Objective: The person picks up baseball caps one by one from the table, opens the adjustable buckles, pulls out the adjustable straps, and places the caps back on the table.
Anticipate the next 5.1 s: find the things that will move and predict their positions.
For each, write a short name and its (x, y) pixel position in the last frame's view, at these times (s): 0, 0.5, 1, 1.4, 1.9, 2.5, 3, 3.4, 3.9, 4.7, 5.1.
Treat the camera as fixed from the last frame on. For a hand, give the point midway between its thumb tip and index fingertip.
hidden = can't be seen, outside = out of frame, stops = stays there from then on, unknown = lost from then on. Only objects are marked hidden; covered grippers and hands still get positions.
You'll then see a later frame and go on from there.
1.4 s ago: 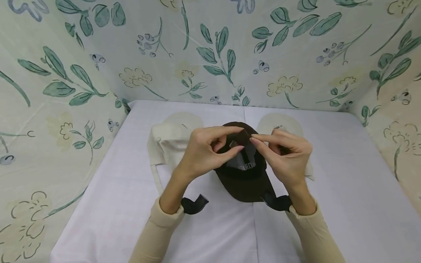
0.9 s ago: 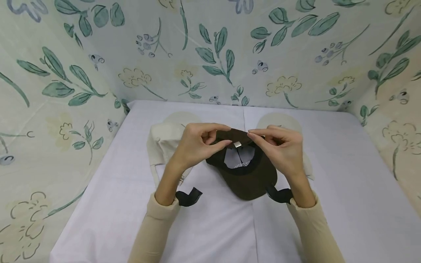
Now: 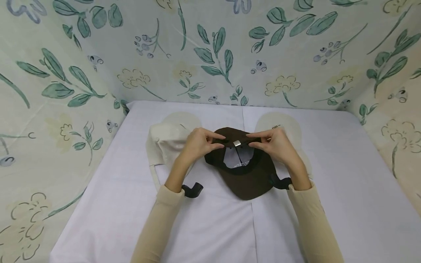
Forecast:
dark brown baseball cap: (241, 161) (241, 161) (239, 161) (240, 161) (238, 149) (236, 153) (229, 153) (228, 154) (230, 156) (234, 157) (238, 157)
left hand: (228, 142) (229, 144) (227, 138) (222, 131) (226, 132) (236, 138) (231, 134) (228, 130) (230, 134) (234, 132) (237, 135)
right hand: (252, 141) (252, 140) (251, 138) (253, 133) (255, 131) (250, 138) (246, 139) (246, 138) (250, 139) (252, 137) (257, 133)

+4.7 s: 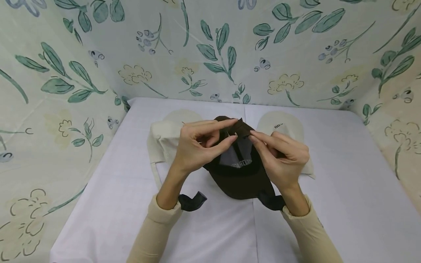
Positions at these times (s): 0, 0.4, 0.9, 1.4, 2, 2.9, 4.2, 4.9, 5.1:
dark brown baseball cap: (237, 157) (242, 157) (247, 154) (253, 150) (250, 151) (223, 148) (230, 155) (234, 162) (235, 164)
left hand: (238, 131) (241, 134) (243, 136) (251, 136) (249, 136) (230, 128) (234, 133) (237, 137) (238, 140)
right hand: (256, 136) (262, 132) (277, 126) (285, 123) (282, 124) (256, 143) (257, 139) (263, 139) (264, 138)

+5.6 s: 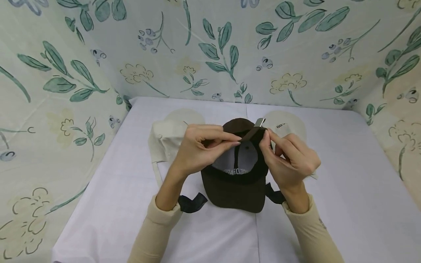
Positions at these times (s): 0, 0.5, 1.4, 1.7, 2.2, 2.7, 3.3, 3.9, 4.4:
dark brown baseball cap: (236, 165) (239, 162) (232, 161) (236, 162) (237, 90) (232, 146) stops
left hand: (240, 144) (229, 141) (220, 129) (215, 112) (216, 126) (211, 153) (222, 154) (231, 156) (241, 150)
right hand: (272, 134) (279, 128) (266, 131) (267, 125) (270, 114) (259, 145) (277, 141) (297, 144) (300, 145)

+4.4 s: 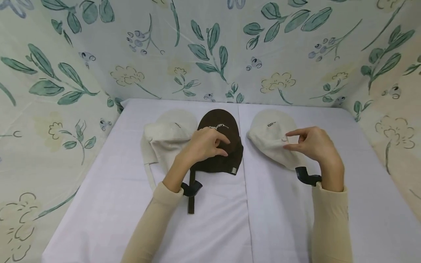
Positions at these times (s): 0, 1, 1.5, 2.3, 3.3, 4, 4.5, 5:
white baseball cap: (275, 139) (279, 140) (280, 142) (284, 156) (244, 150) (235, 148) (239, 144) (238, 141)
left hand: (232, 149) (278, 142) (276, 142) (269, 145) (226, 126) (217, 122) (217, 119) (214, 118)
right hand: (289, 142) (296, 150) (293, 147) (305, 135) (280, 147) (274, 154) (283, 143) (284, 135)

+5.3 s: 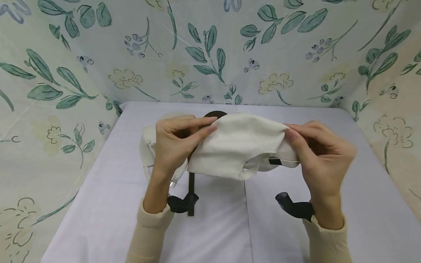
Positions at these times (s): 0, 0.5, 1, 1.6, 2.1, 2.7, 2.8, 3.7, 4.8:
white baseball cap: (242, 145) (261, 140) (265, 141) (258, 144) (240, 151) (225, 159) (224, 154) (224, 161) (226, 170)
left hand: (217, 125) (260, 162) (256, 151) (250, 151) (240, 145) (229, 135) (226, 133) (216, 134) (237, 154)
right hand: (293, 130) (301, 121) (309, 117) (296, 121) (275, 130) (253, 152) (253, 150) (262, 144) (246, 153)

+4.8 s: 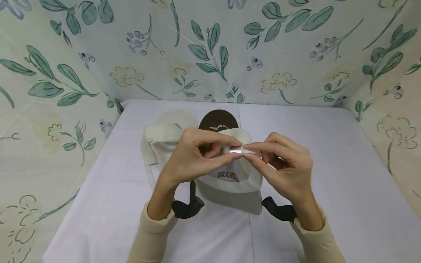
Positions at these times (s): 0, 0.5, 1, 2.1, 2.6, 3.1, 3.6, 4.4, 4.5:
left hand: (241, 153) (240, 149) (243, 151) (240, 147) (244, 136) (243, 138) (234, 127) (237, 132) (235, 131)
right hand: (250, 153) (253, 150) (253, 151) (257, 144) (257, 149) (259, 147) (257, 150) (263, 143) (263, 143)

